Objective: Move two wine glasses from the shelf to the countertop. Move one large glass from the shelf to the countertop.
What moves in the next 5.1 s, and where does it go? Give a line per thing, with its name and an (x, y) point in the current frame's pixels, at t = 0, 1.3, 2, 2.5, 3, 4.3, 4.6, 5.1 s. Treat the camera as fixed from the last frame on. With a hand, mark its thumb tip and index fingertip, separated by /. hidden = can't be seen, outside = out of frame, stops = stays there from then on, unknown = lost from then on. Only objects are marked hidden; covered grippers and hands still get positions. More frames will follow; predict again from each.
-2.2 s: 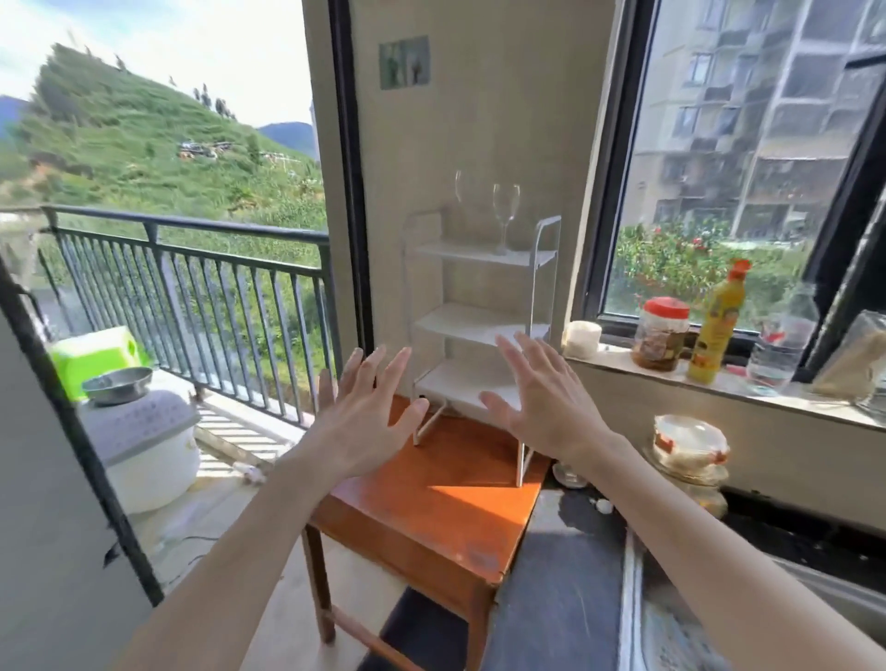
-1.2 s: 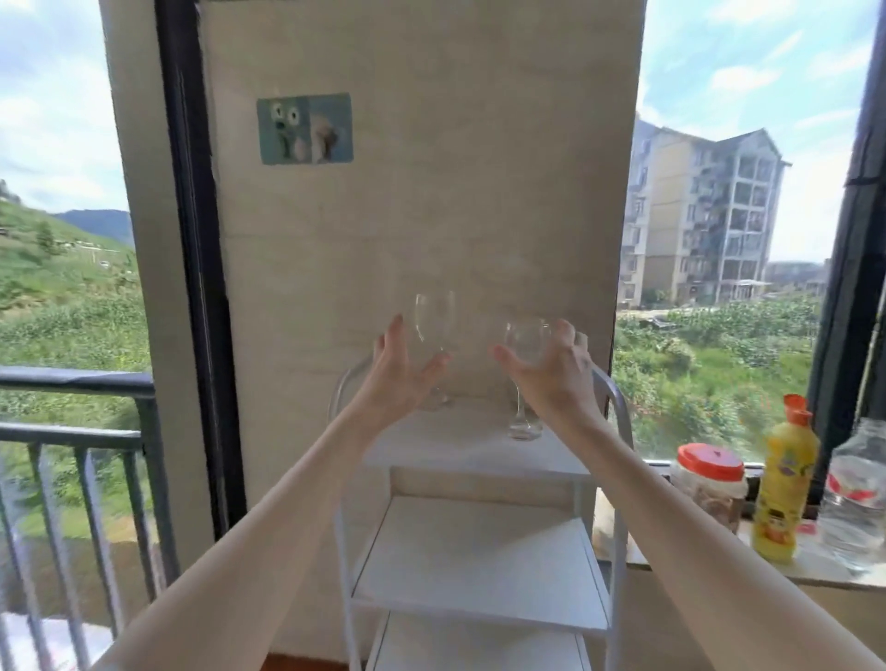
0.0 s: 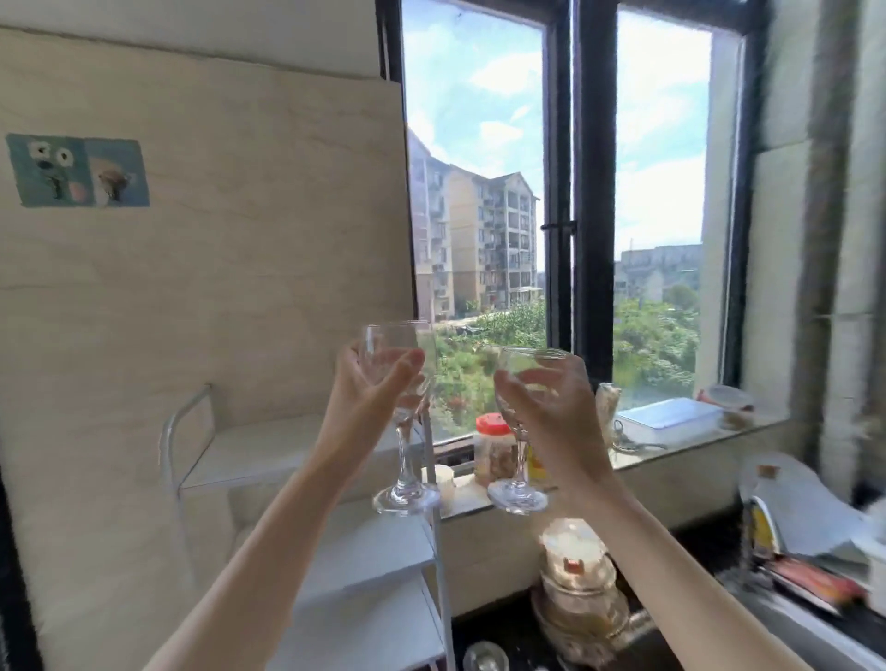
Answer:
larger clear wine glass: (400, 408) hidden hidden hidden outside hidden hidden hidden

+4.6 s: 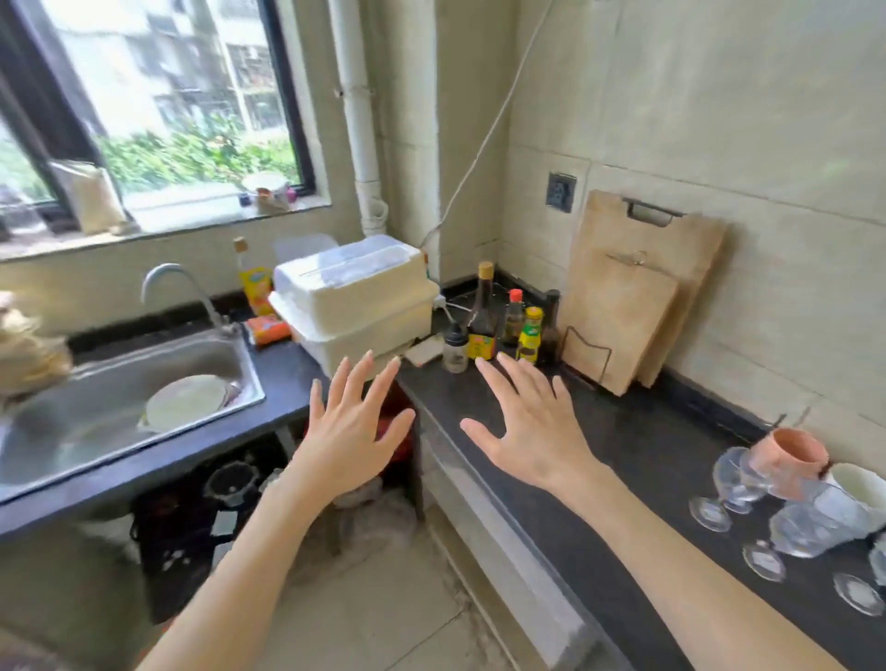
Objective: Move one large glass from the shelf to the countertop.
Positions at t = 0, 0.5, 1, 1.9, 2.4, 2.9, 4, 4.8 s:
left hand: (408, 404)/(395, 350) outside outside outside outside outside outside outside
right hand: (463, 414)/(479, 351) outside outside outside outside outside outside outside

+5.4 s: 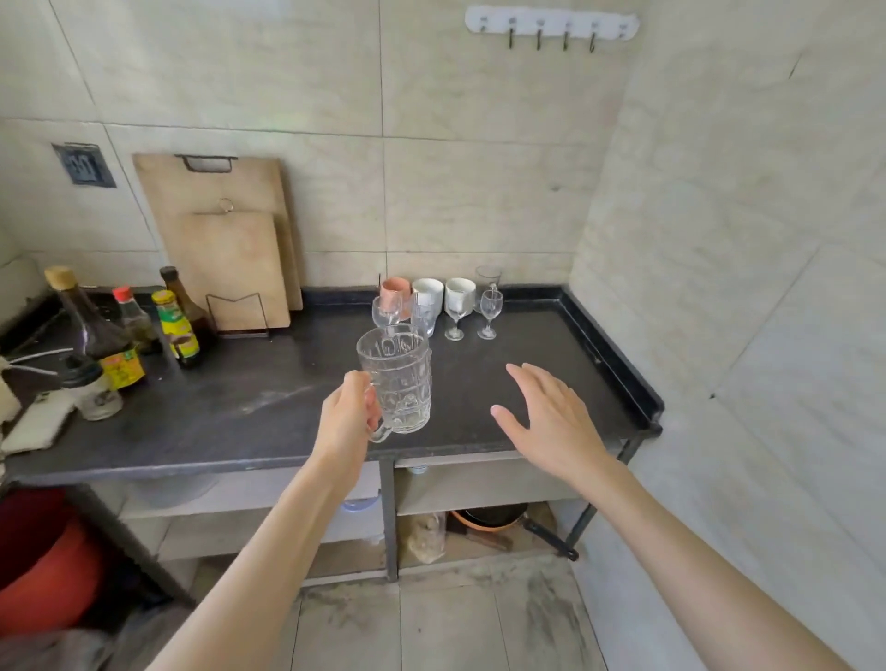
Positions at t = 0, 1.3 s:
large patterned glass mug: (396, 380) (464, 335)
left hand: (360, 386)/(361, 404) (460, 341)/(470, 347)
right hand: (494, 403)/(510, 360) (490, 376)/(495, 351)

